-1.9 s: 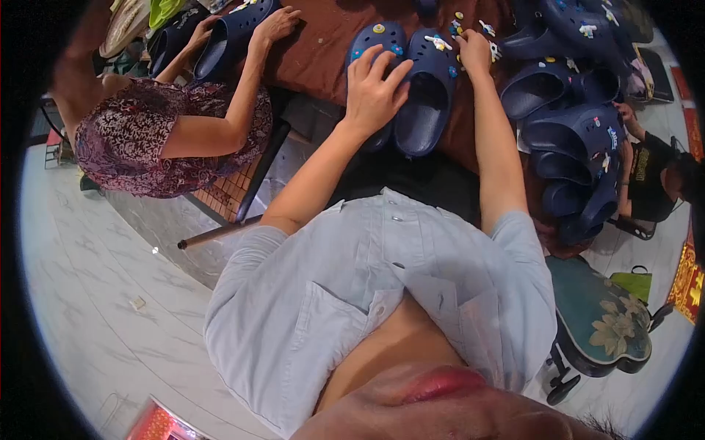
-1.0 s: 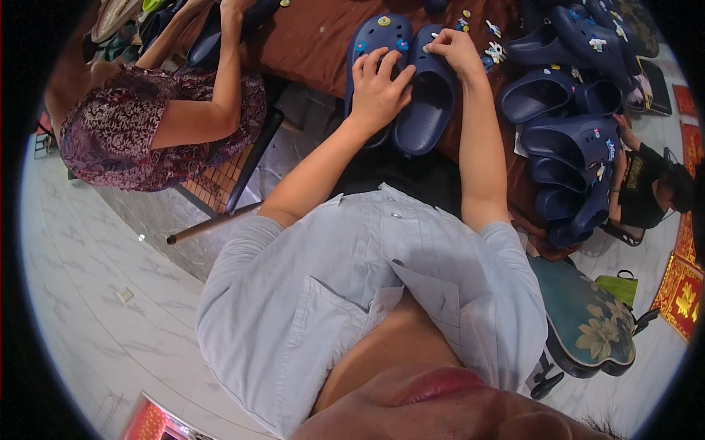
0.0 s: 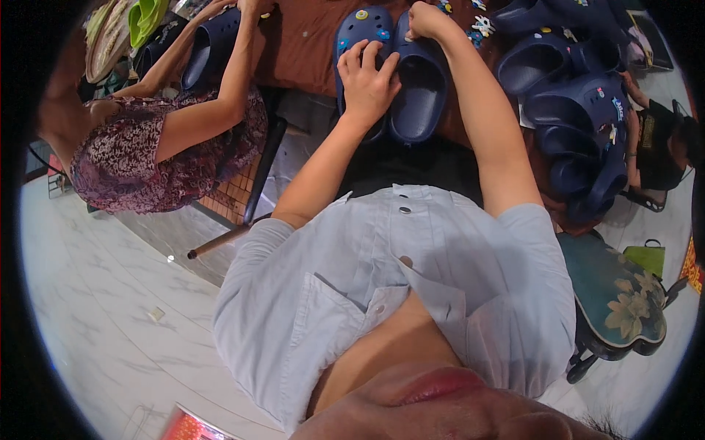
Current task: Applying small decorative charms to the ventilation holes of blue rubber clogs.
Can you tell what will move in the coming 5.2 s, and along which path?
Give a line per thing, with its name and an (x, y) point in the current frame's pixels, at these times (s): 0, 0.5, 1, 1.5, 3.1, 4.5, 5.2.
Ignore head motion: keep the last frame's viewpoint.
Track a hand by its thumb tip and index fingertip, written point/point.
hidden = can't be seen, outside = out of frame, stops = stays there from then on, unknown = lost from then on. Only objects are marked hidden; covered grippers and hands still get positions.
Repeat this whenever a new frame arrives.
navy clog with round charms: (361, 68) (367, 65) (362, 65) (365, 64) (367, 66) (371, 65) (367, 49)
small pale charm: (409, 36) (415, 33) (486, 80) (460, 42) (445, 63) hidden hidden
left hand: (394, 78)/(399, 58) (398, 76)/(405, 56) (394, 76)/(398, 55) (394, 76)/(399, 55) (397, 76)/(400, 55) (373, 98)/(382, 78) (396, 86)/(401, 76)
right hand: (409, 31)/(414, 26) (415, 33)/(420, 25) (485, 79)/(488, 85) (465, 42)/(466, 38) (447, 61)/(449, 60) (477, 99)/(479, 105) (446, 113)/(452, 118)

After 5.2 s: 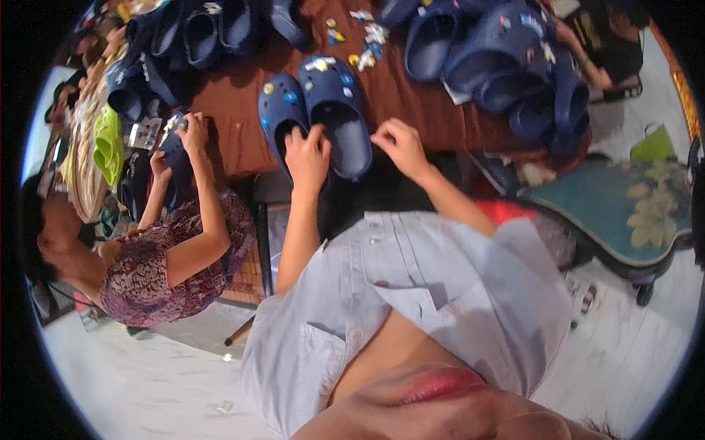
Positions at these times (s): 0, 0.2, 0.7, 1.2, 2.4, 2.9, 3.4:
navy clog with round charms: (285, 121) (278, 121) (282, 119) (293, 131) (525, 33) (540, 25) (536, 39)
navy clog with white figure and blue flower charms: (335, 115) (332, 116) (333, 115) (329, 106) (546, 88) (563, 76) (565, 86)
left hand: (322, 139)/(321, 128) (317, 138)/(318, 128) (320, 139)/(320, 128) (267, 144)/(261, 130) (285, 126)/(283, 119) stops
right hand: (374, 138)/(383, 138) (368, 139)/(376, 139) (376, 147)/(379, 144) (331, 162)/(321, 145) (550, 43)/(553, 48) (563, 34)/(568, 43) (562, 43)/(566, 50)

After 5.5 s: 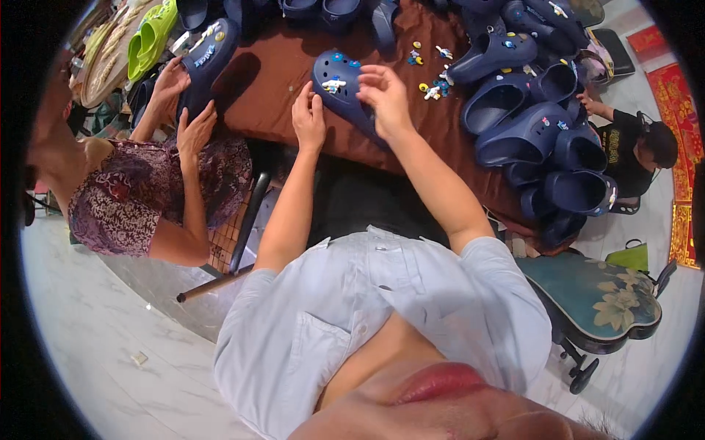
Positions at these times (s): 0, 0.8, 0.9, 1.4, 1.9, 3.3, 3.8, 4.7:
navy rubber clog, left foot: (348, 97) (357, 102) (354, 104) (342, 114) (341, 111) (338, 109) (338, 109) (334, 97)
navy rubber clog, right foot: (497, 101) (483, 55) (468, 73) (386, 114) stops
round yellow charm: hidden (508, 21) (479, 27) (384, 70) stops
left hand: (317, 97)/(310, 83) (356, 103)/(342, 71) (345, 101)/(341, 70) (326, 109)/(333, 81) (321, 84)/(316, 67) (373, 102)/(372, 81) (372, 104)/(369, 84) (367, 92)/(364, 81)
right hand: (366, 88)/(369, 69) (504, 69)/(515, 46) (487, 85)/(496, 56) (408, 118)/(404, 91) (429, 92)/(425, 97) (412, 83)/(411, 84) (404, 92)/(410, 91) (414, 89)/(421, 87)

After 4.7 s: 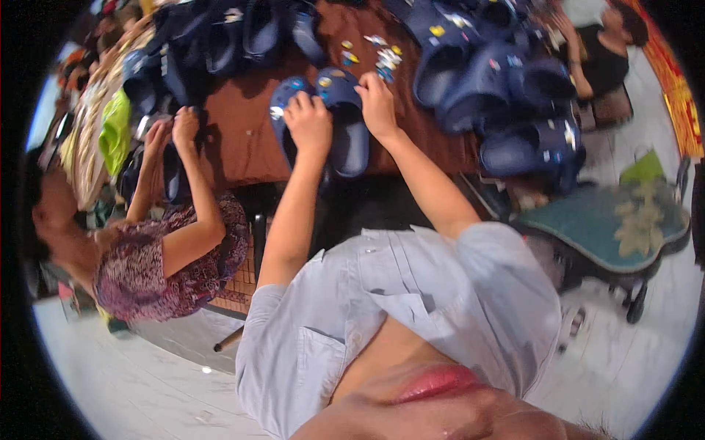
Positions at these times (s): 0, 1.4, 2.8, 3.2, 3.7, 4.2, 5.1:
navy rubber clog, left foot: (295, 126) (303, 142) (303, 140) (305, 140) (306, 144) (308, 140) (310, 139)
white cartoon figure charm: (277, 112) hidden (274, 111) (273, 111) (311, 61) hidden hidden
left hand: (323, 111)/(316, 103) (288, 105)/(272, 114) (276, 110)/(270, 109) (270, 107)/(274, 109) (302, 67)/(298, 60) (294, 98)/(289, 94) (295, 103)/(296, 102)
right hand: (361, 90)/(366, 86) (298, 135)/(293, 106) (307, 108)/(305, 106) (306, 111)/(305, 105) (319, 64)/(319, 72) (354, 67)/(365, 64) (304, 89)/(308, 84)

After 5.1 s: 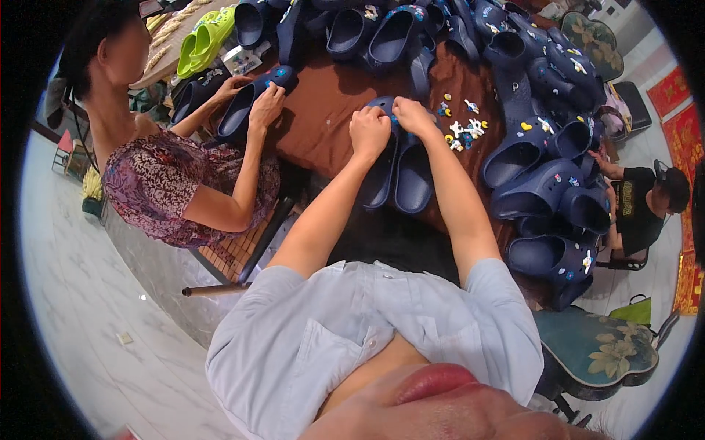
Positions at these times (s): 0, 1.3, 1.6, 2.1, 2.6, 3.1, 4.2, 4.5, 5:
blue flower charm: (411, 133) (411, 133) (411, 133) (411, 133) (411, 133) (411, 133) (409, 131) (409, 130) (457, 129)
left hand: (381, 116)/(382, 116) (419, 147)/(409, 128) (417, 151)/(408, 132) (415, 149)/(408, 133) (412, 148)/(406, 134) (411, 150)/(406, 133) (411, 150)/(410, 102) (410, 150)/(411, 105) (409, 148)/(408, 125)
right hand: (393, 109)/(397, 106) (448, 116)/(454, 112) (424, 118)/(430, 113) (426, 115)/(434, 116) (445, 110)/(445, 112) (407, 117)/(424, 109) (407, 138)/(408, 131) (407, 132)/(414, 128) (450, 128)/(455, 124)

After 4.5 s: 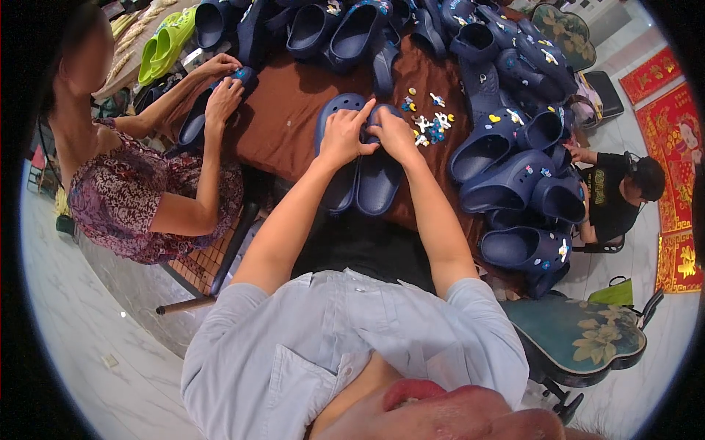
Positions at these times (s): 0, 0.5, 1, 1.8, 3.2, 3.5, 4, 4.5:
blue flower charm: (373, 128) (423, 124) hidden hidden hidden hidden hidden hidden
left hand: (375, 148)/(375, 102) (374, 146)/(373, 123) (374, 142)/(369, 122) (376, 136)/(369, 118) (378, 145)/(372, 131) stops
right hand: (372, 130)/(379, 126) (416, 124)/(421, 120) (432, 151)/(438, 135) (420, 146)/(422, 130) (485, 81)/(484, 75) (459, 98)/(458, 90) (449, 89)/(452, 87) (452, 92)/(455, 84)

